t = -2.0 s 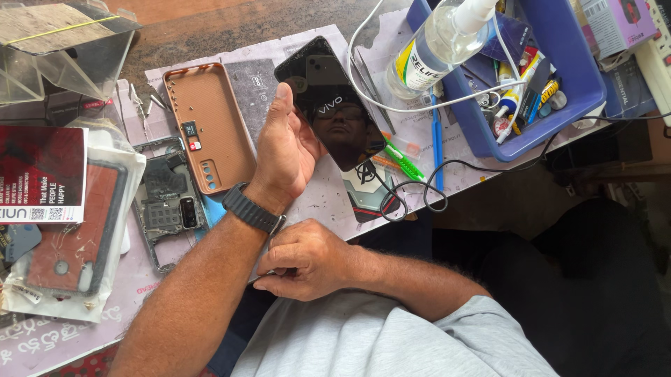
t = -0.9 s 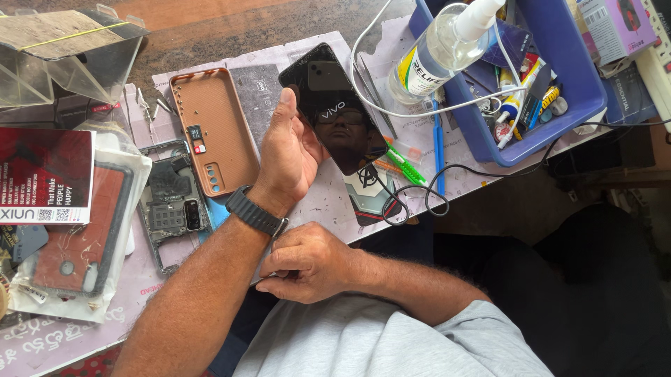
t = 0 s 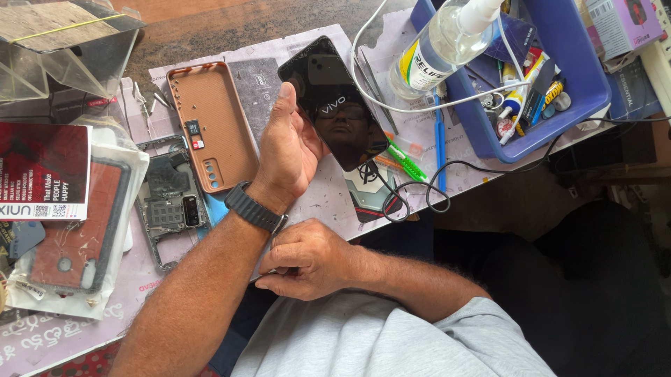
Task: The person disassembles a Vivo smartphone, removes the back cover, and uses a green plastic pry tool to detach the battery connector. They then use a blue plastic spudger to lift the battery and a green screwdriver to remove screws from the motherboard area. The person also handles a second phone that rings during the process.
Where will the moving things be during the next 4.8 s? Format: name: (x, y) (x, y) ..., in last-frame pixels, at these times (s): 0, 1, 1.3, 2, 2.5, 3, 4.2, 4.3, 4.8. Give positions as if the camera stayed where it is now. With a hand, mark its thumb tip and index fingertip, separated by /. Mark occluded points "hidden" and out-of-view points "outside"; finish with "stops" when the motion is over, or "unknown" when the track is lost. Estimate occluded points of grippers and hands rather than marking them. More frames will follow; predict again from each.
black charging cable: (456, 161) (456, 161) (456, 161) (456, 161) (456, 161) (456, 161) (456, 161) (456, 161) (478, 164)
metal tweezers: (268, 273) (268, 274) (268, 273) (268, 273) (262, 277) (263, 278) (366, 218) (370, 195) (385, 95)
left hand: (285, 86)/(328, 78) (284, 87)/(326, 82) (284, 88)/(331, 82) (283, 89)/(323, 81) (282, 86)/(321, 72) (284, 90)/(319, 78) (325, 116)/(318, 84) (324, 113)/(317, 82) (323, 104)/(333, 82)
right hand: (260, 286)/(267, 274) (261, 287)/(268, 275) (262, 286)/(267, 274) (261, 287)/(268, 275) (257, 289)/(264, 277) (257, 291)/(264, 278) (343, 225)/(374, 208) (375, 176)/(436, 132) (371, 150)/(382, 149)

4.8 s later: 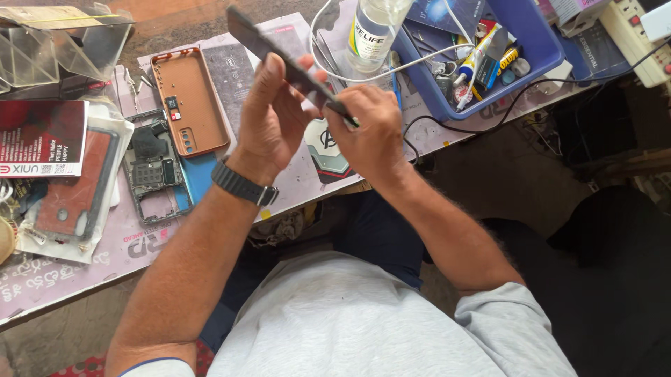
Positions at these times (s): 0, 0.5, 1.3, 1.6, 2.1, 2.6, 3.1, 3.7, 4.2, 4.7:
black Vivo smartphone: (288, 65) (282, 82) (288, 90) (289, 91) (286, 88) (288, 88) (291, 89) (292, 94) (282, 104) (297, 128)
black charging cable: (440, 124) (440, 122) (445, 122) (447, 124) (451, 126) (449, 127) (452, 127) (455, 122) stops
left hand: (273, 63)/(288, 49) (312, 108)/(300, 55) (326, 114)/(313, 90) (328, 116)/(314, 92) (328, 116)/(311, 90) (329, 116)/(313, 92) (331, 117)/(316, 94) (331, 129)/(321, 93) (306, 125)/(306, 106) (308, 145)/(310, 123)
right hand: (327, 109)/(334, 104) (333, 139)/(347, 120) (342, 132)/(353, 120) (339, 131)/(348, 120) (340, 127)/(348, 121) (341, 128)/(349, 124) (345, 127)/(354, 125) unknown

